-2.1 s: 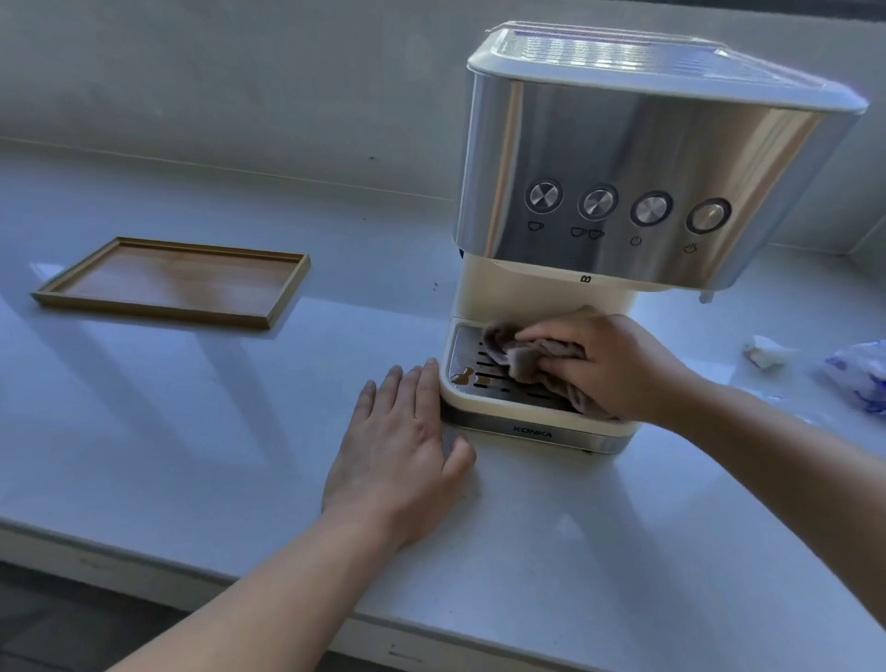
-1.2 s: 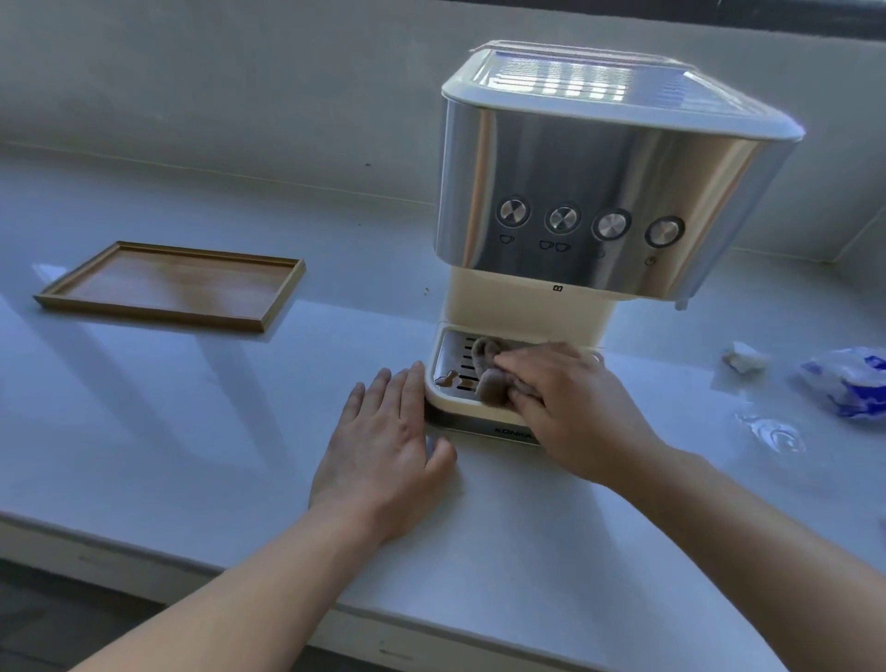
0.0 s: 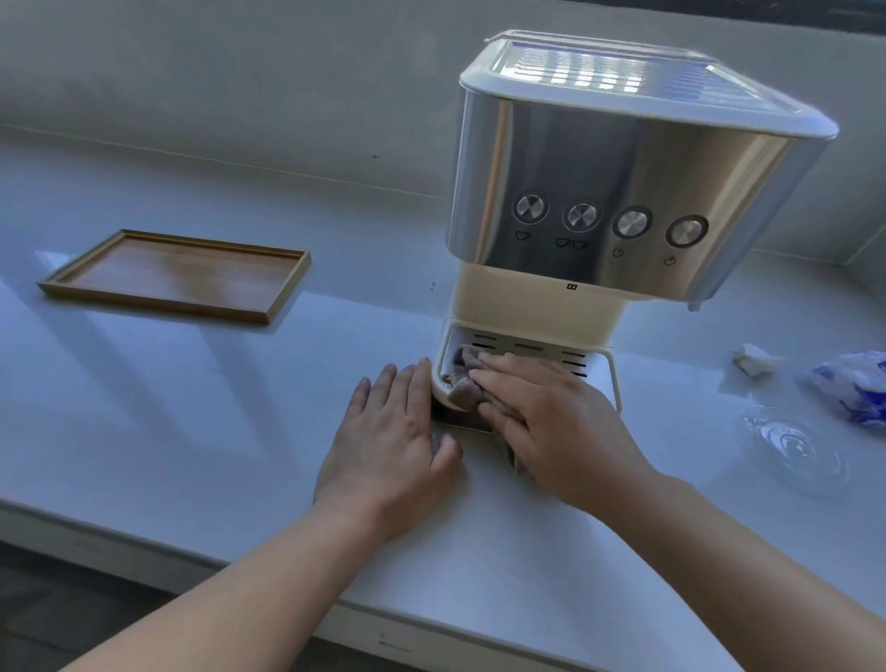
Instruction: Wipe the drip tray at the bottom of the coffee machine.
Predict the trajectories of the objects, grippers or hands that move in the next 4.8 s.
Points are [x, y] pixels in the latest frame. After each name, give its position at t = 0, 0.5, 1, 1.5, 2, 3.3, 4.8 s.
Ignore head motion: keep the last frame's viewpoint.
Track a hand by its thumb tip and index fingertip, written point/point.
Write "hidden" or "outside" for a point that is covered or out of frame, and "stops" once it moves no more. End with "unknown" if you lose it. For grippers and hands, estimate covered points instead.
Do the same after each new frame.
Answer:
gray-brown cloth: [468, 384] [493, 371] [566, 404] [477, 439] [467, 450] [464, 365] [468, 495]
left hand: [443, 423]/[423, 351] [444, 424]/[423, 350] [441, 424]/[423, 350] [508, 524]/[492, 375] [440, 478]/[475, 415] [452, 365]/[453, 357] [427, 522]/[447, 465]
right hand: [483, 411]/[470, 375] [499, 361]/[490, 360] [568, 397]/[560, 377] [484, 390]/[470, 369] [567, 413]/[572, 387] [570, 415]/[573, 387] [605, 401]/[601, 367]

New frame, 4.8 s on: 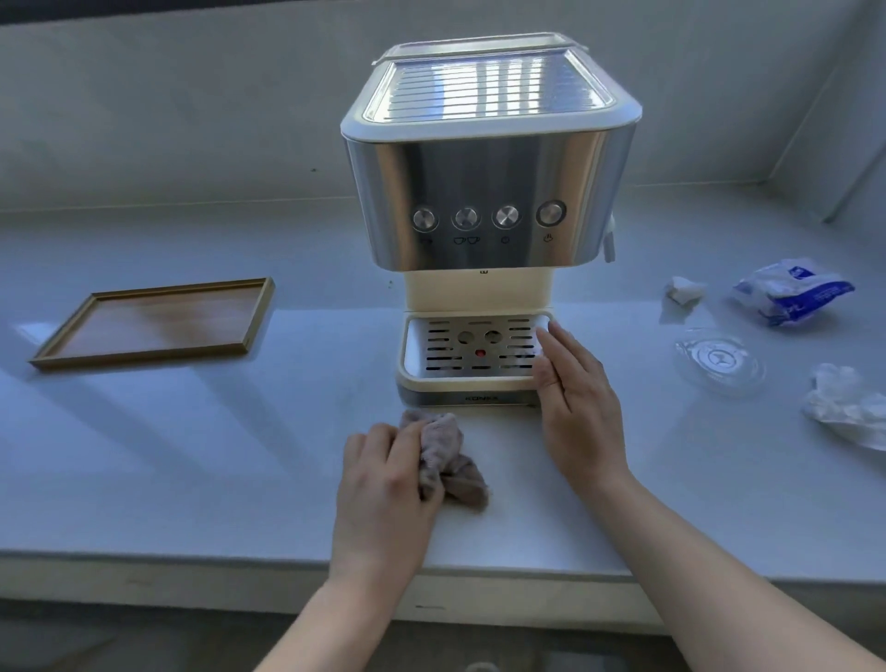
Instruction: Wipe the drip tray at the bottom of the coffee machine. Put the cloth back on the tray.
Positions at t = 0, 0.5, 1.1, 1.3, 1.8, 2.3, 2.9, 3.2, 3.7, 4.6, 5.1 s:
gray-brown cloth: [446, 460] [503, 429] [573, 316] [528, 332] [480, 361] [585, 367] [410, 437] [384, 491] [503, 452] [325, 465] [218, 395]
left hand: [415, 490]/[423, 439] [497, 467]/[496, 400] [429, 384]/[396, 343] [425, 386]/[399, 345] [425, 387]/[405, 353] [425, 386]/[400, 350] [392, 366]/[416, 367] [358, 386]/[381, 369] [374, 517]/[378, 435] [250, 502]/[247, 491] [118, 455]/[96, 424]
right hand: [543, 357]/[539, 328] [506, 447]/[521, 401] [567, 325]/[575, 297] [538, 341]/[523, 320] [487, 376]/[479, 375] [588, 382]/[586, 367] [406, 444]/[399, 431] [385, 485]/[375, 475] [526, 479]/[505, 465] [291, 492]/[276, 414] [169, 391]/[165, 344]

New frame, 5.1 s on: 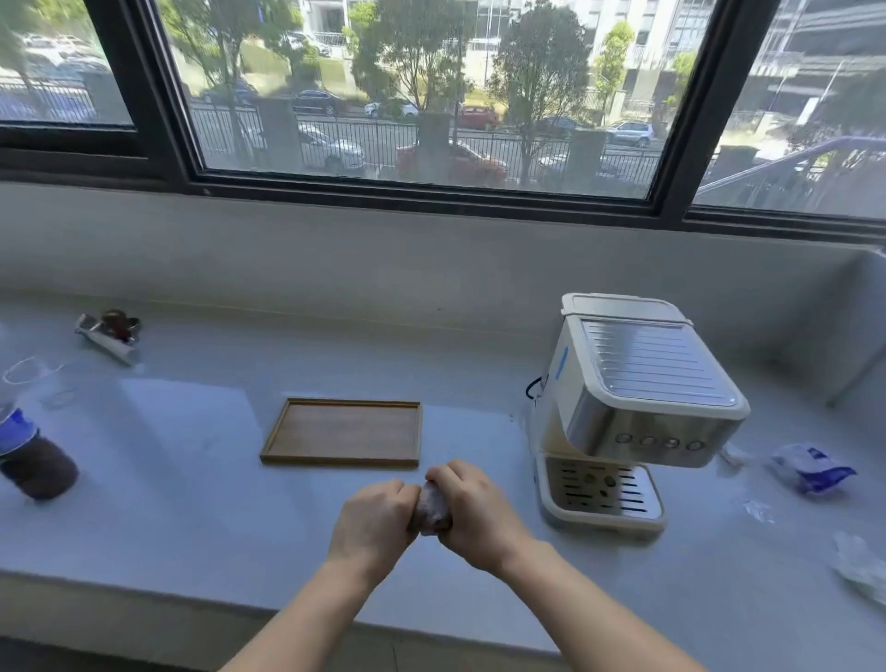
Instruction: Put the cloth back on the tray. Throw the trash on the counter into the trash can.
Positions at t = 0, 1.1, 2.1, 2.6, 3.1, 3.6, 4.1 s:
gray-brown cloth: [431, 509] [416, 526] [410, 518] stops
clear plastic lid: [757, 513] [757, 513] [757, 513] [757, 513] [757, 513] [757, 513] [777, 533]
left hand: [398, 554]/[399, 533] [413, 538]/[400, 478] [529, 566]/[532, 495] [724, 653]/[725, 568] [798, 591]/[799, 543] [785, 542]/[783, 487] [786, 550]/[778, 507]
right hand: [441, 515]/[432, 480] [425, 544]/[427, 482] [566, 578]/[585, 522] outside/[813, 625] outside [847, 562]/[854, 527] [868, 574]/[854, 569]

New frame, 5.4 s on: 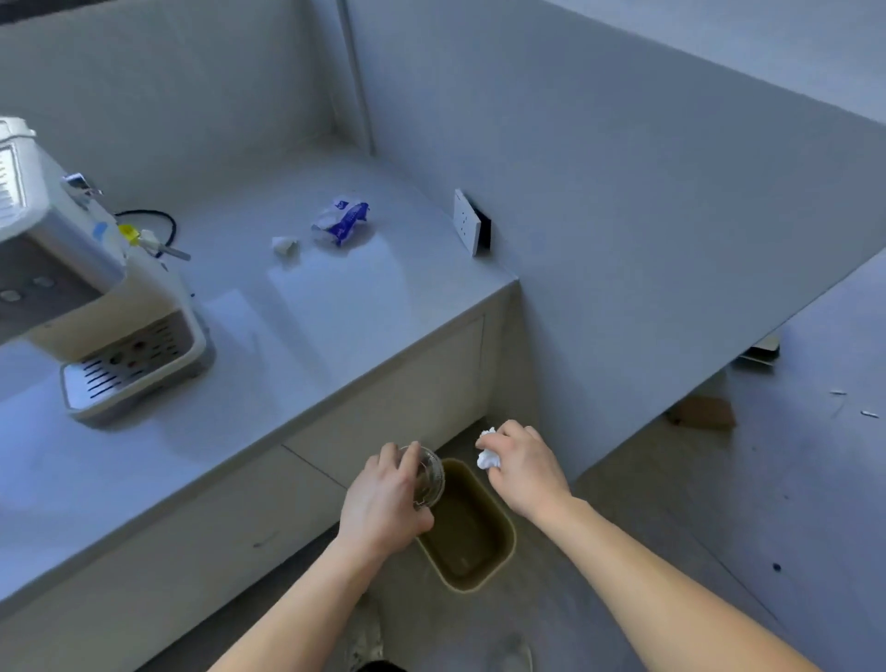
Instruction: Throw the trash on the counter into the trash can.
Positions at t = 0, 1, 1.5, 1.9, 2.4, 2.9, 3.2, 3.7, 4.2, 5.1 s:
clear plastic lid: [424, 477] [450, 497] hidden hidden hidden hidden hidden hidden hidden hidden
large crumpled white tissue: [489, 452] [473, 526] [472, 545] stops
small white paper wad: [285, 247] [285, 247] [285, 247] [285, 247] [285, 247] [285, 247] [285, 247] [296, 246] [325, 284] [401, 380]
blue and white plastic wrapper: [341, 220] [341, 220] [341, 220] [341, 220] [341, 220] [341, 220] [341, 220] [335, 222] [348, 230] [457, 363]
left hand: [430, 509]/[416, 439] [440, 537]/[440, 488] [439, 517]/[433, 469] [430, 492]/[423, 440] [353, 402]/[333, 346] [285, 287]/[275, 264] [279, 257]/[268, 234] [286, 245]/[288, 247] [288, 251]/[290, 253] [399, 382]/[392, 382]
right hand: [491, 454]/[480, 435] [470, 535]/[471, 510] [469, 506]/[471, 481] [465, 476]/[466, 448] [430, 389]/[424, 354] [343, 272]/[343, 252] [333, 232]/[333, 223] [334, 227]/[339, 216] [344, 237]/[343, 220] [466, 383]/[455, 355]

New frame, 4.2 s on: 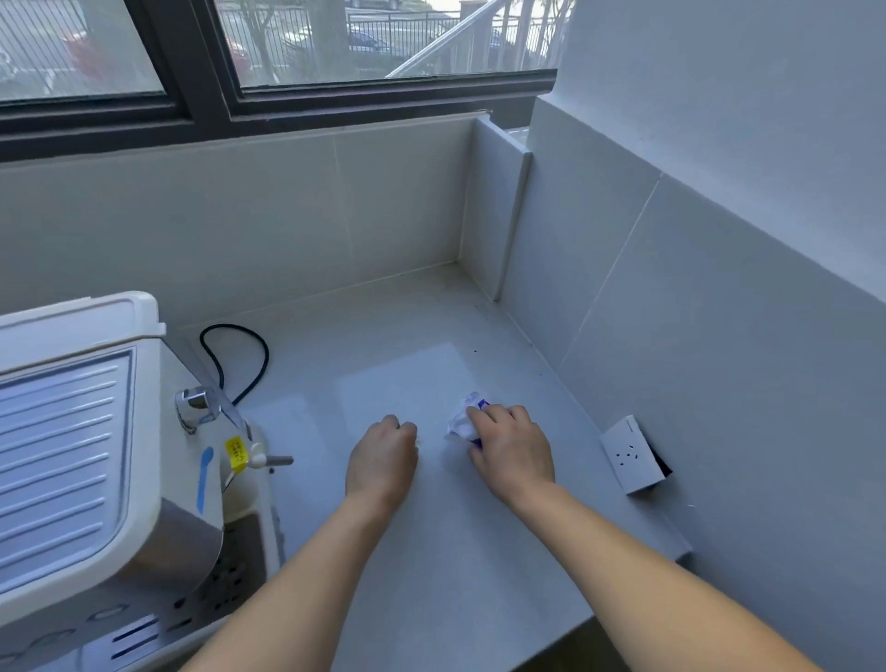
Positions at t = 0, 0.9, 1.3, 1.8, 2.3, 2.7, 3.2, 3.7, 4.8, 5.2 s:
small white paper wad: [442, 506] outside outside outside outside hidden hidden hidden hidden hidden
blue and white plastic wrapper: [472, 418] outside outside outside outside outside outside outside hidden hidden
left hand: [401, 445]/[402, 444] outside outside outside outside outside outside outside outside outside
right hand: [474, 443]/[474, 414] outside outside outside outside outside outside outside outside outside

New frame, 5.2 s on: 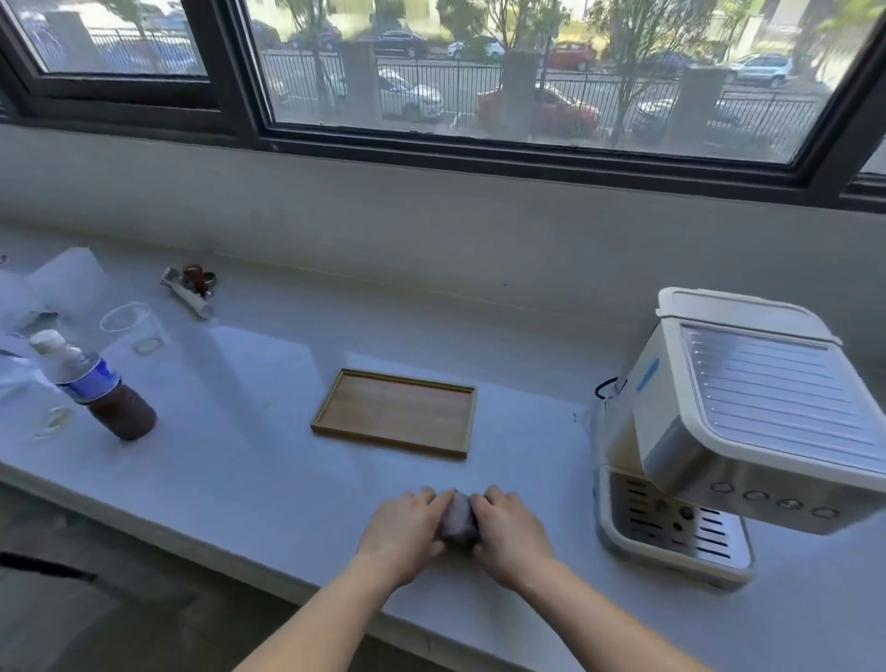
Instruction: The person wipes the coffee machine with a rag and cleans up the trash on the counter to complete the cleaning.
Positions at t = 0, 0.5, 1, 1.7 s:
gray-brown cloth: [458, 520] [417, 450] [398, 395] [403, 398]
left hand: [439, 535]/[448, 485] [389, 462]/[397, 435] [377, 398]/[384, 381] [382, 395]/[395, 357]
right hand: [479, 536]/[476, 512] [432, 458]/[433, 447] [407, 399]/[410, 387] [417, 397]/[417, 382]

